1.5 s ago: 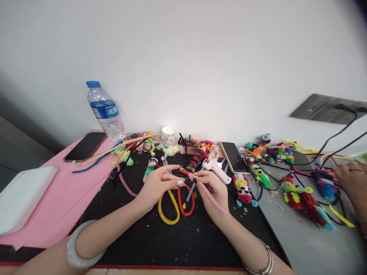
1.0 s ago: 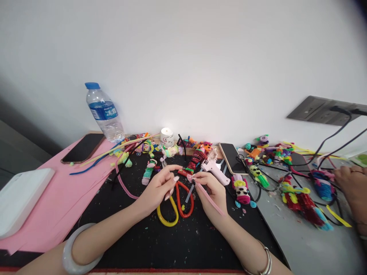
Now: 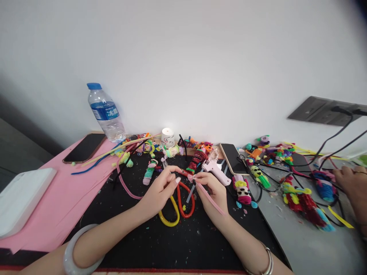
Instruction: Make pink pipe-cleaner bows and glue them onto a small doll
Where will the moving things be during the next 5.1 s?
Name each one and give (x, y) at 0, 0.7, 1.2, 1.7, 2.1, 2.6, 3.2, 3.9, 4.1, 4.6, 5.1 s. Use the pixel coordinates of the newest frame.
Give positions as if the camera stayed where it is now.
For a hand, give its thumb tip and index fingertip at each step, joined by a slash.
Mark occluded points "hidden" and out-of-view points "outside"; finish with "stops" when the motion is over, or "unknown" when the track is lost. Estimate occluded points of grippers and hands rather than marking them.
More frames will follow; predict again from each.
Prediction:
pink pipe cleaner with bow end: (205, 192) (205, 193) (205, 195) (202, 199) (195, 204) (185, 201) (180, 185) (184, 193) (184, 203) (186, 207) (188, 207)
left hand: (180, 179)/(182, 175) (174, 172)/(177, 171) (168, 167)/(165, 182) (177, 175)/(177, 187) (182, 178)/(181, 189) (181, 178)/(183, 182) (175, 169)/(177, 172) (180, 175)/(181, 182) (182, 179)/(182, 186) (185, 183)/(186, 185) (186, 186)/(187, 192)
right hand: (197, 184)/(193, 186) (198, 183)/(194, 185) (196, 184)/(192, 187) (194, 186)/(188, 188) (190, 190)/(183, 189) (190, 190)/(181, 184) (191, 184)/(200, 163) (189, 189)/(186, 177) (187, 192)/(185, 184) (190, 193)/(183, 192) (194, 188)/(191, 192)

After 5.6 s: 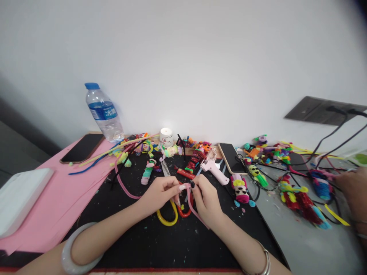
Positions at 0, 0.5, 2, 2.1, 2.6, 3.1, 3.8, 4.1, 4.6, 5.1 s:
pink pipe cleaner with bow end: (190, 203) (192, 202) (187, 204) (187, 204) (185, 189) (189, 188) (178, 191) (178, 192) (179, 193) (180, 194)
pale pink hot glue gun: (212, 167) (212, 167) (212, 167) (212, 167) (211, 165) (223, 157) (209, 171) (203, 176) stops
left hand: (184, 185)/(179, 195) (180, 179)/(175, 190) (184, 186)/(185, 194) (183, 185)/(186, 191) (177, 174)/(180, 178) (174, 171)/(177, 175) (175, 172)/(173, 177) stops
right hand: (195, 185)/(192, 192) (197, 183)/(194, 190) (192, 186)/(191, 193) (192, 185)/(190, 191) (214, 175)/(216, 162) (222, 165)/(230, 156) (205, 177)/(206, 178) (199, 186)/(199, 182) stops

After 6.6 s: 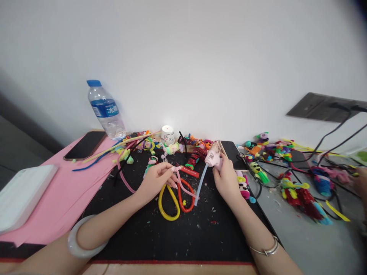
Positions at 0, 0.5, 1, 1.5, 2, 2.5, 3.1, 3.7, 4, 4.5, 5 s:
pink pipe cleaner with bow end: (182, 186) (182, 186) (180, 185) (179, 183) (177, 198) (176, 206) (199, 189) (200, 178) stops
left hand: (176, 169)/(176, 172) (176, 167)/(176, 173) (179, 171)/(179, 177) (179, 170)/(178, 177) (178, 169)/(175, 179) (181, 175)/(177, 185) (182, 178)/(177, 187) (185, 186)/(181, 195) (184, 185)/(182, 196) (183, 184)/(182, 195) (182, 179)/(180, 191)
right hand: (216, 167)/(219, 153) (198, 178)/(194, 167) (187, 189)/(175, 187) (187, 190)/(174, 184) (179, 196)/(171, 188) (179, 198)/(173, 192) (190, 188)/(188, 187) (192, 181)/(191, 186) (191, 182)/(191, 186) (191, 181)/(191, 186) (193, 179)/(192, 183)

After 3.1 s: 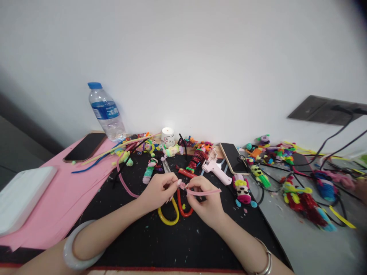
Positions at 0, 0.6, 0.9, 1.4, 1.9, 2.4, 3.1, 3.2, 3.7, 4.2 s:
pink pipe cleaner with bow end: (198, 192) (200, 182) (200, 181) (200, 181) (201, 180) (202, 181) (200, 182) (200, 182) (199, 182) (203, 180)
left hand: (182, 182)/(176, 191) (185, 189)/(180, 198) (184, 189)/(181, 200) (182, 187)/(181, 199) (182, 183)/(180, 195) (184, 185)/(181, 197) (183, 188)/(183, 198) (183, 188)/(182, 199) (184, 190)/(182, 201) (184, 184)/(184, 194)
right hand: (189, 192)/(188, 190) (192, 185)/(190, 190) (191, 185)/(190, 190) (191, 185)/(190, 189) (192, 183)/(192, 187) (192, 183)/(191, 187) (190, 186)/(190, 190) (190, 186)/(190, 190) (189, 186)/(189, 191) (195, 181)/(194, 184)

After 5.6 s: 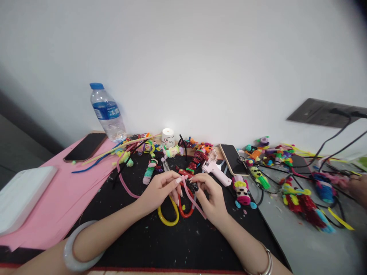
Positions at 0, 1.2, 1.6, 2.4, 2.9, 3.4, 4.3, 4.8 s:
pink pipe cleaner with bow end: (191, 198) (189, 187) (187, 187) (192, 185) (188, 189) (188, 194) stops
pale pink hot glue gun: (214, 168) (214, 168) (214, 168) (213, 166) (223, 159) (208, 176) stops
left hand: (182, 179)/(185, 183) (182, 182)/(185, 184) (181, 182)/(184, 184) (179, 175)/(182, 175) (179, 172)/(179, 175) (180, 175)/(178, 180) stops
right hand: (196, 187)/(191, 182) (191, 187)/(186, 190) (190, 189)/(187, 195) (216, 176)/(218, 162) (219, 168)/(219, 161) (203, 183)/(203, 182) stops

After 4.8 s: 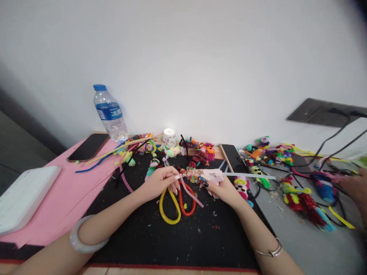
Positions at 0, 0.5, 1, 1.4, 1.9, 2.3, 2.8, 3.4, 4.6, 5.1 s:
pink pipe cleaner with bow end: (189, 192) (189, 192) (187, 190) (192, 192) (199, 200) (201, 195) (199, 190) (201, 186) (206, 184) (204, 192)
pale pink hot glue gun: (208, 176) (212, 167) (214, 164) (212, 165) (216, 168) stops
left hand: (182, 176)/(180, 180) (182, 176)/(181, 180) (181, 176)/(180, 181) (180, 174)/(179, 179) (187, 184)/(185, 188) (187, 188)/(187, 191) (188, 195)/(189, 201) (187, 197)/(192, 203) (185, 184)/(188, 184) (187, 183)/(185, 192)
right hand: (204, 183)/(202, 181) (210, 173)/(208, 171) (216, 174)/(219, 160) (208, 175)/(209, 164) (188, 198)/(193, 198) (194, 192)/(195, 197) (196, 188)/(197, 194) (194, 187)/(195, 194) (200, 184)/(199, 189) (193, 190)/(191, 190)

